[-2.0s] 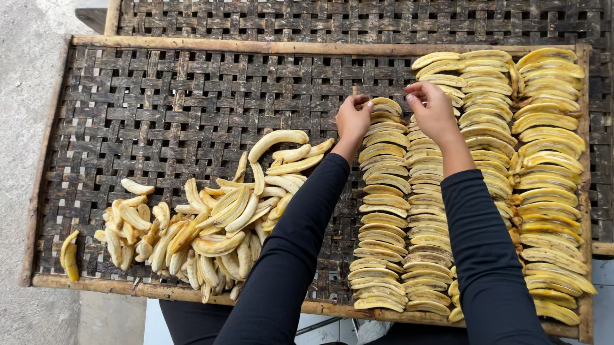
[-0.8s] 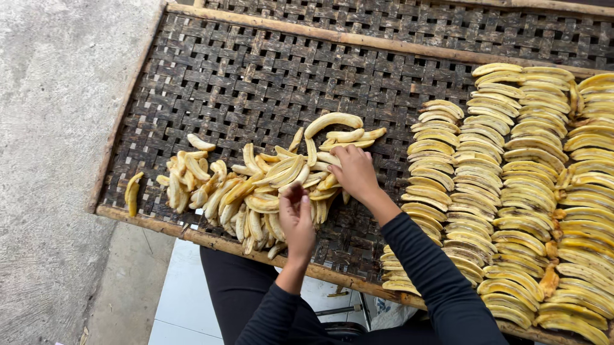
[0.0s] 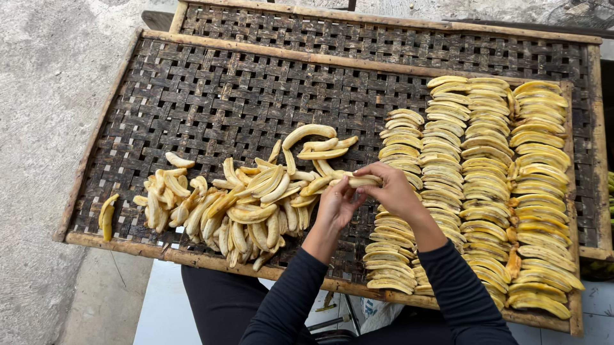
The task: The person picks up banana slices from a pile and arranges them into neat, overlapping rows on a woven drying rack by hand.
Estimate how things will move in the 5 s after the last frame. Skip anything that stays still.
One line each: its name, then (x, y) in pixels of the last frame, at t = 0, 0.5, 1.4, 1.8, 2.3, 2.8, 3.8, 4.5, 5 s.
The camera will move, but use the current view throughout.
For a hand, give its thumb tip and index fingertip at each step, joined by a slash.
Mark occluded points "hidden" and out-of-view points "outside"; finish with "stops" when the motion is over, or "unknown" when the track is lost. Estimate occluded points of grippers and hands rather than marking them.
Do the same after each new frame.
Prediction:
pale sliced banana bunch: (355, 181) (354, 143) (350, 158) (359, 154) (378, 118) (411, 96) (415, 96) (415, 96) hidden
yellow banana slice with a brown tip: (317, 185) (317, 185) (317, 185) (317, 185) (317, 185) (317, 185) (335, 189) (340, 164) (335, 163)
left hand: (344, 177)/(350, 177) (358, 133)/(360, 131) (350, 139)/(347, 136) (360, 151)/(347, 132) (357, 144)/(333, 125) (283, 180)/(270, 167) (344, 216)/(315, 189) (339, 154)/(333, 147) (317, 155)/(321, 147)
right hand: (361, 189)/(357, 175) (415, 95)/(415, 93) (419, 78)/(419, 75) (417, 90)/(421, 85) (392, 100)/(388, 98) (432, 94)/(433, 90) (335, 199)/(335, 188) (417, 71)/(418, 67) (386, 101)/(386, 100)

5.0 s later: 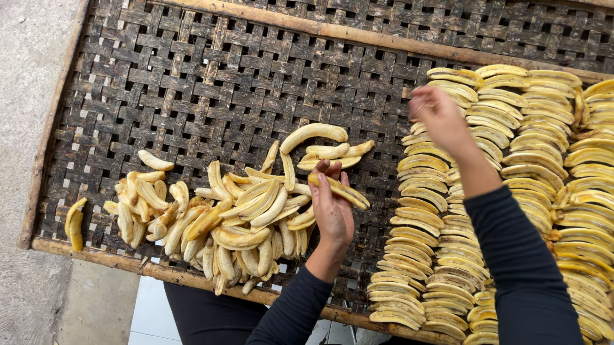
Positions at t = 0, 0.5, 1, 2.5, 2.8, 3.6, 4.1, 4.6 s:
yellow banana slice with a brown tip: (341, 190) (410, 101) (451, 60) hidden hidden (503, 111) stops
curved banana slice: (302, 218) (302, 218) (302, 218) (328, 205) (358, 243) (358, 307) stops
small bunch of banana slices: hidden hidden hidden hidden hidden (314, 212) (363, 257) (352, 271)
left hand: (319, 178)/(324, 163) (349, 169)/(327, 149) (367, 237)/(366, 219) (258, 311)/(244, 292) (297, 310)/(286, 288) (332, 205)/(336, 186) (364, 253)/(365, 225) (355, 267)/(354, 242)
right hand: (413, 102)/(412, 96) (422, 93)/(417, 89) (472, 61)/(475, 55) (345, 199)/(351, 185) (353, 253)/(354, 238) (372, 324)/(375, 315) (379, 297)/(389, 279) (368, 289)/(372, 274)

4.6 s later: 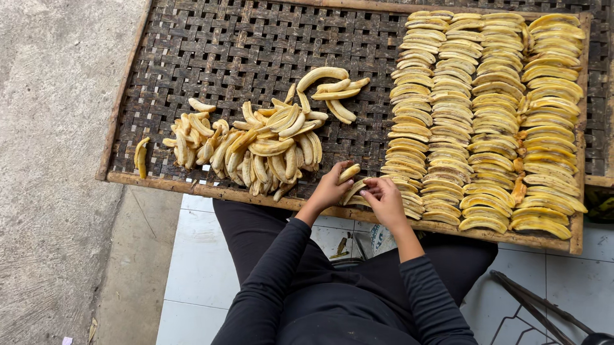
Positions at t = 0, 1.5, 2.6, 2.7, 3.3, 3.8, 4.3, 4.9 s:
small bunch of banana slices: (349, 173) (327, 182) (313, 158) (327, 152) (354, 167) (354, 173) (354, 173) hidden
handful of banana slices: (284, 118) (284, 118) (284, 118) (284, 118) (284, 118) (290, 110) (285, 85) (331, 153)
left hand: (352, 181)/(350, 162) (328, 193)/(319, 170) (322, 164)/(311, 147) (328, 159)/(325, 144) (354, 167)/(354, 158) (297, 130)/(284, 106) (300, 100)/(297, 90) (343, 162)/(341, 153)
right hand: (364, 192)/(366, 180) (365, 214)/(367, 207) (354, 175)/(352, 169) (353, 177)/(353, 172) (382, 173)/(383, 169) (373, 181)/(373, 177) (377, 178)/(376, 173) (346, 171)/(348, 157)

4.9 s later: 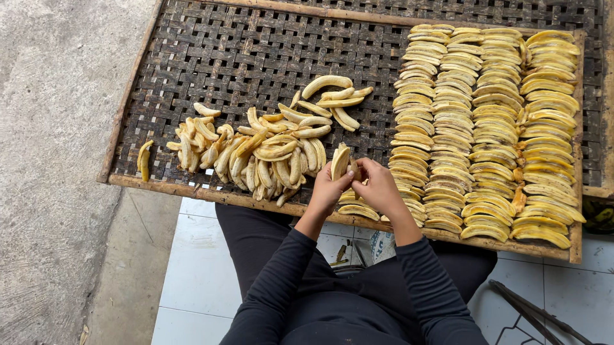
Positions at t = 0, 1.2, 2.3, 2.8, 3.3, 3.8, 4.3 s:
handful of banana slices: (341, 162) (326, 167) (323, 153) (329, 157) (334, 151) (341, 157) (321, 164)
left hand: (350, 172)/(348, 163) (340, 179)/(326, 168) (338, 158)/(334, 146) (330, 157)/(333, 149) (342, 157)/(343, 155) (347, 164)/(344, 149) (313, 155)/(324, 149)
right hand: (354, 181)/(356, 167) (364, 178)/(364, 173) (361, 166)/(348, 168) (362, 163)/(361, 158) (369, 151)/(366, 149) (368, 156)/(367, 151) (376, 155)/(373, 151)

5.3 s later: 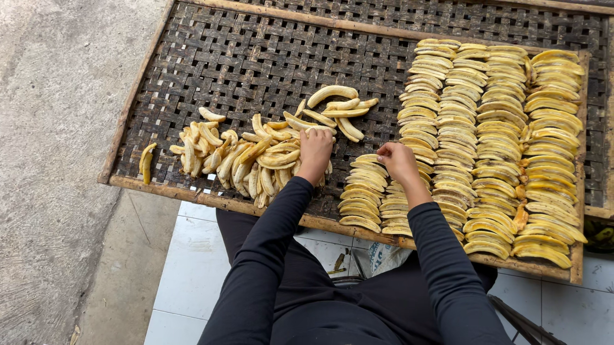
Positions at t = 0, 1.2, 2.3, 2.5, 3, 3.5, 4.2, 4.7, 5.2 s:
split peeled banana: (342, 104) (319, 91) (282, 108) stops
thick banana slices: (345, 113) hidden (314, 116) (317, 114) (286, 100) (322, 150) (360, 145) (367, 149) (352, 132)
pale banana slice: (350, 129) hidden (337, 118) (339, 121) (328, 117) (332, 114) stops
left hand: (324, 142)/(324, 134) (283, 164)/(282, 153) (321, 108)/(317, 104) (326, 112)/(320, 105) (298, 102)/(289, 100) (334, 156)/(326, 149) (366, 160)/(355, 147) (361, 153)/(365, 144) (341, 132)/(348, 126)
right hand: (378, 157)/(380, 154) (315, 99)/(320, 97) (352, 119)/(349, 115) (350, 125)/(347, 114) (342, 131)/(343, 119) (348, 121)/(351, 112) (381, 162)/(382, 152) (380, 154)/(379, 152) (377, 146)/(377, 141)

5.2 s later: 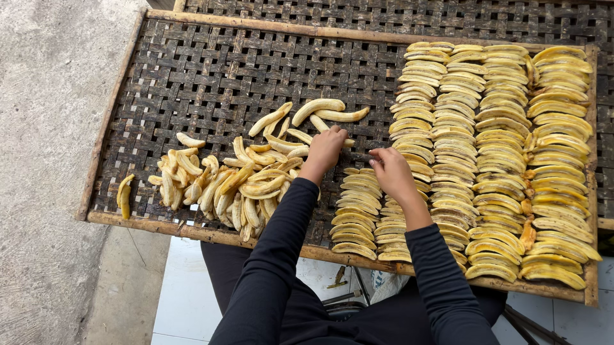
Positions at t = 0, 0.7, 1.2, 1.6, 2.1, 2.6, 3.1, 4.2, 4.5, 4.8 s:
thick banana slices: (345, 143) (344, 132) (350, 135) (367, 134) (377, 161) (367, 166) (367, 166) hidden hidden hidden
thin pale banana slice: hidden hidden (304, 152) (304, 152) (304, 152) (299, 158) (352, 145) (369, 146) stops
flat banana slice: (300, 135) (300, 135) (300, 135) (300, 135) (300, 135) (300, 135) (300, 135) (390, 127) (406, 140) (368, 140)
left hand: (334, 145)/(341, 138) (340, 118)/(351, 118) (358, 138)/(359, 137) (364, 134)/(366, 123) (375, 153)/(378, 142) (251, 191)/(245, 181) (280, 168)/(284, 157) (345, 135)/(356, 107) (350, 115)/(354, 95) (332, 105)/(320, 83)
right hand: (372, 161)/(372, 155) (375, 165)/(377, 151) (373, 149)/(370, 140) (367, 161)/(364, 157) (405, 163)/(405, 158) (307, 162)/(300, 155) (357, 147)/(357, 145) (391, 127)/(394, 115) (409, 133)/(412, 123) (377, 129)/(379, 124)

